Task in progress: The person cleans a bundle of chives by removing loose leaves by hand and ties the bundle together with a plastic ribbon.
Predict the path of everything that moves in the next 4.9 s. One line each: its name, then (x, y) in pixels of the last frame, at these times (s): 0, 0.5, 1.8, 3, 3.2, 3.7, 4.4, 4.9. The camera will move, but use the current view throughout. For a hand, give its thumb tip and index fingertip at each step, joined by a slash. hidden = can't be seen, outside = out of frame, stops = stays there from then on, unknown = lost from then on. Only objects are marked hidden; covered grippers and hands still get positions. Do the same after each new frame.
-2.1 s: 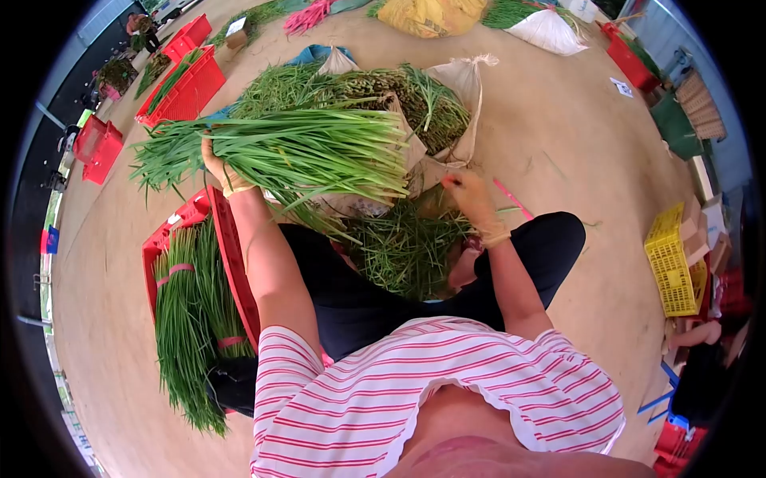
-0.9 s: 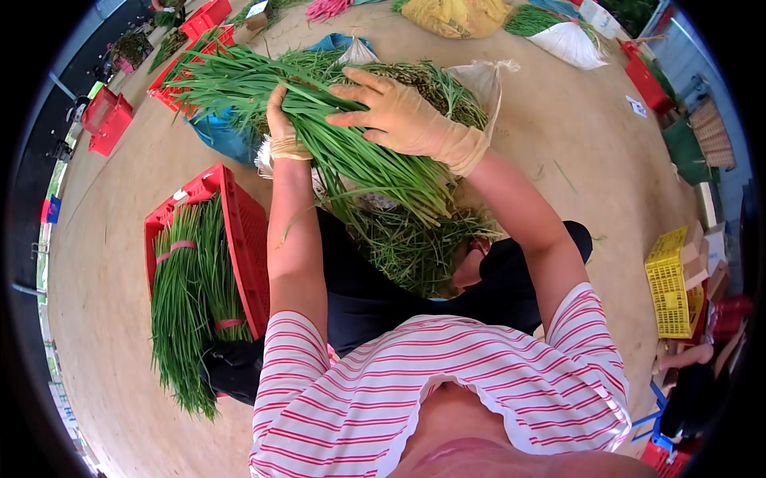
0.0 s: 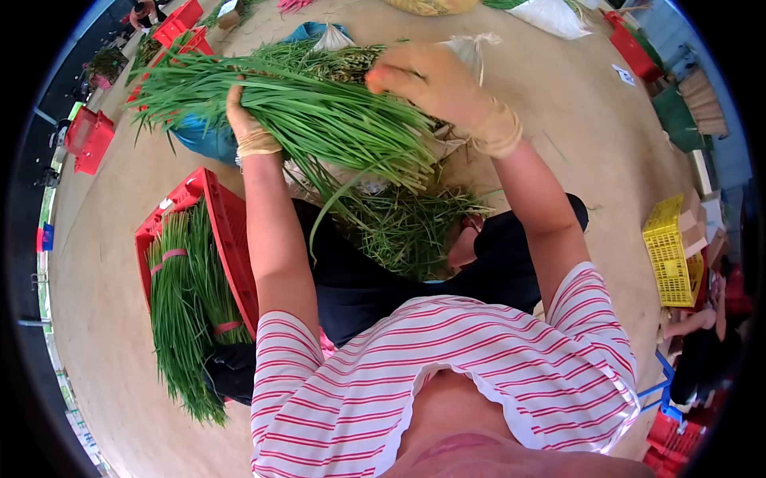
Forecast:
bundle of green chives: (299, 115) (285, 121) (288, 124) (492, 137) (419, 123) (363, 144) (353, 158) (356, 160)
left hand: (239, 81)/(250, 72) (194, 115)/(210, 97) (183, 122)/(200, 102) (449, 94)/(437, 102) (377, 118)/(413, 112) (349, 143)/(371, 132) (324, 166)/(356, 141) (325, 161)/(360, 133)
right hand: (371, 84)/(375, 75) (395, 187)/(390, 168) (390, 149)/(394, 117) (520, 98)/(501, 94) (431, 68)/(407, 80) (444, 126)/(415, 143) (408, 173)/(404, 176) (387, 159)/(381, 145)

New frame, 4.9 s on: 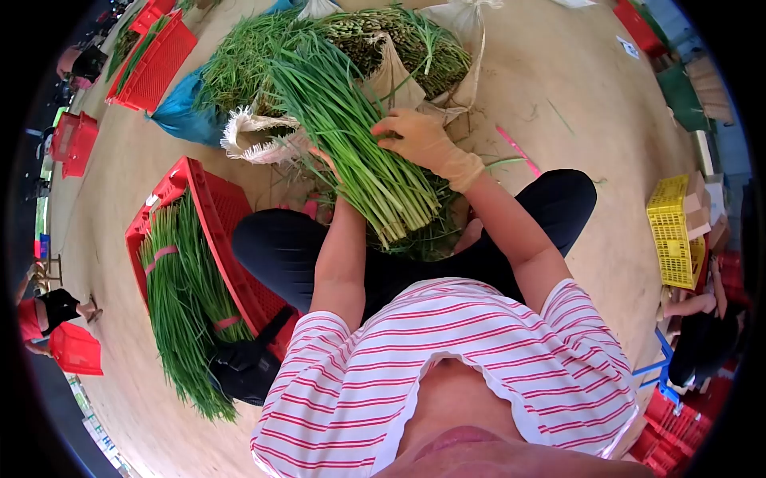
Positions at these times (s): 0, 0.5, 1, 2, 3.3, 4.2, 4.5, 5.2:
few loose chive stalks: hidden hidden (430, 140) (625, 117) (457, 115) (425, 101) hidden hidden
left hand: (315, 141)/(353, 107) (312, 145)/(349, 109) (308, 150)/(345, 108) (312, 149)/(352, 106) (306, 149)/(334, 117) (306, 148)/(343, 107) stops
right hand: (385, 138)/(378, 121) (423, 187)/(424, 178) (474, 156)/(464, 161) (631, 134)/(624, 132) (438, 127)/(422, 139) (423, 129)/(407, 138) (469, 174)/(474, 175) (386, 58)/(383, 63)

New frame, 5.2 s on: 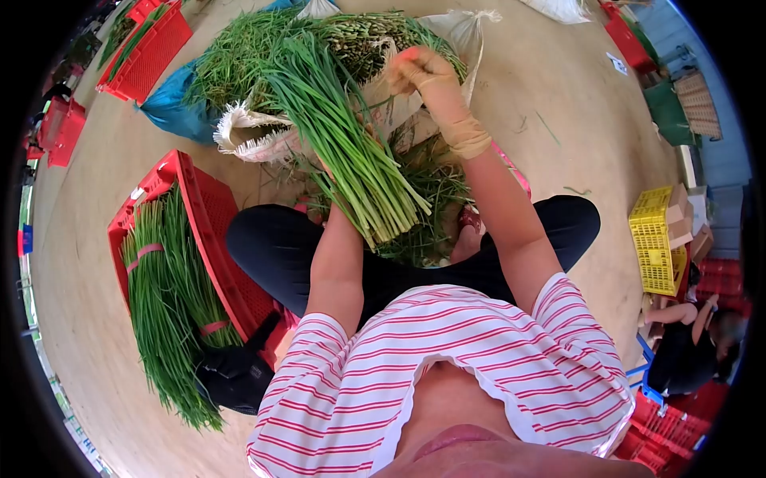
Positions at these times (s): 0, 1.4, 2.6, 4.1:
right hand: (404, 62)/(400, 66) (366, 104)/(370, 101) (367, 74)/(370, 75) (409, 158)/(403, 162)

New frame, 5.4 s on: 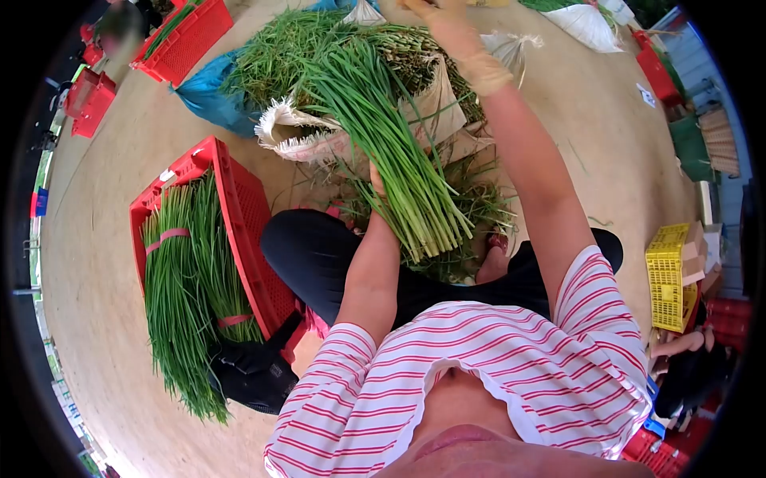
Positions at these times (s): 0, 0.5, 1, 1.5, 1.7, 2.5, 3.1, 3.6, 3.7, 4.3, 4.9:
bundle of green chives: (385, 146) (382, 143) (389, 140) (415, 142) (413, 141) (423, 141) (577, 103) (555, 144) (563, 144) (607, 188) (566, 199)
pile of chive leaf scraps: (473, 227) (473, 227) (473, 227) (473, 227) (473, 227) (473, 227) (473, 227) (473, 227) (473, 227) (491, 212) (475, 211)
left hand: (374, 150)/(409, 143) (376, 151)/(409, 145) (404, 152)/(408, 148) (422, 147)/(383, 152) (436, 150)/(388, 147) (445, 158)/(425, 148) (589, 127)/(569, 89) (530, 133)/(550, 142) (552, 175)/(556, 145) (505, 199)/(510, 176) (461, 217)/(467, 201)
right hand: (407, 3)/(403, 2) (402, 56)/(398, 59) (425, 145)/(403, 155) (451, 160)/(425, 166) (448, 168)/(424, 167) (435, 197)/(428, 157) (564, 142)/(565, 105) (534, 166)/(532, 151) (538, 160)/(542, 146) (628, 180)/(626, 167) (579, 184)/(573, 177)

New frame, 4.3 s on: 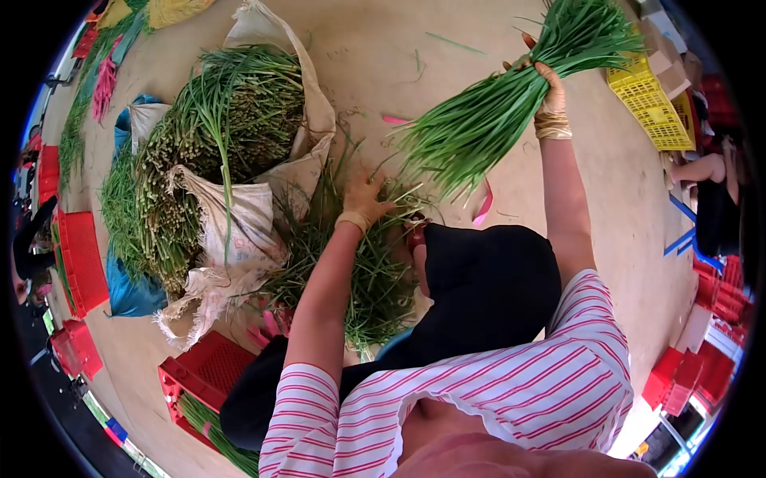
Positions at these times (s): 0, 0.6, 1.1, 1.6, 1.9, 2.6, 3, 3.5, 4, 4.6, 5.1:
bundle of green chives: (509, 98) (473, 103) (474, 88) (461, 80) (461, 84) (457, 82) (456, 90) (452, 80) (445, 83) (442, 98) (470, 95)
pink plastic ribbon: (486, 197) (486, 197) (438, 122) (426, 101) stops
pile of chive leaf scraps: (365, 269) (351, 276) (381, 238) stops
left hand: (388, 200)/(374, 165) (355, 264)/(349, 240) (388, 141)/(390, 134) (425, 117)/(423, 109) (412, 97)/(412, 95) (410, 91)/(406, 91) (388, 115)/(388, 115) (401, 95)/(401, 96) (403, 80)/(403, 81) (360, 118)/(361, 126) (380, 236)/(373, 213)
right hand: (537, 66)/(522, 39) (471, 94)/(459, 86) (479, 93)/(464, 84) (452, 86)/(434, 78) (449, 88)/(430, 81) (439, 82)/(418, 75) (438, 87)/(423, 84) (434, 81)/(411, 74) (429, 75)/(406, 72) (427, 82)/(417, 84) (488, 143)/(489, 141)

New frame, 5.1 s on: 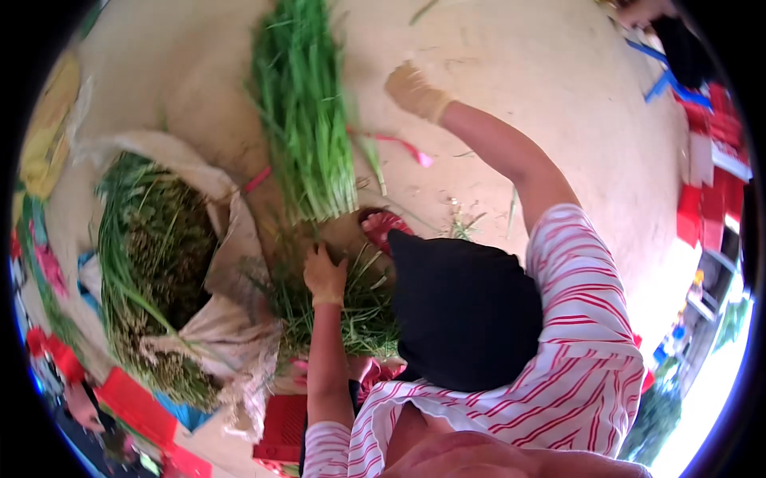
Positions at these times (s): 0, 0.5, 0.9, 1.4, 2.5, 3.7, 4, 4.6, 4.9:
bundle of green chives: (305, 110) (305, 110) (305, 110) (305, 110) (305, 110) (305, 102) (316, 101) stops
pink plastic ribbon: (373, 136) (373, 136) (373, 136) (373, 136) (373, 136) (372, 127) (266, 156) stops
left hand: (344, 259)/(323, 241) (352, 281)/(336, 266) (129, 151)/(133, 86) (360, 71)/(487, 68) (216, 195)/(327, 74) (342, 178)/(290, 172) (341, 177)/(289, 170) (319, 174)/(296, 167) (334, 176)/(290, 166)
right hand: (400, 91)/(400, 88) (423, 78)/(425, 81) (423, 86)/(425, 85) (411, 106)/(413, 102) (416, 64)/(408, 61) (436, 129)/(436, 126) (384, 128)/(371, 116) (348, 113)/(350, 111) (336, 161)/(342, 147)

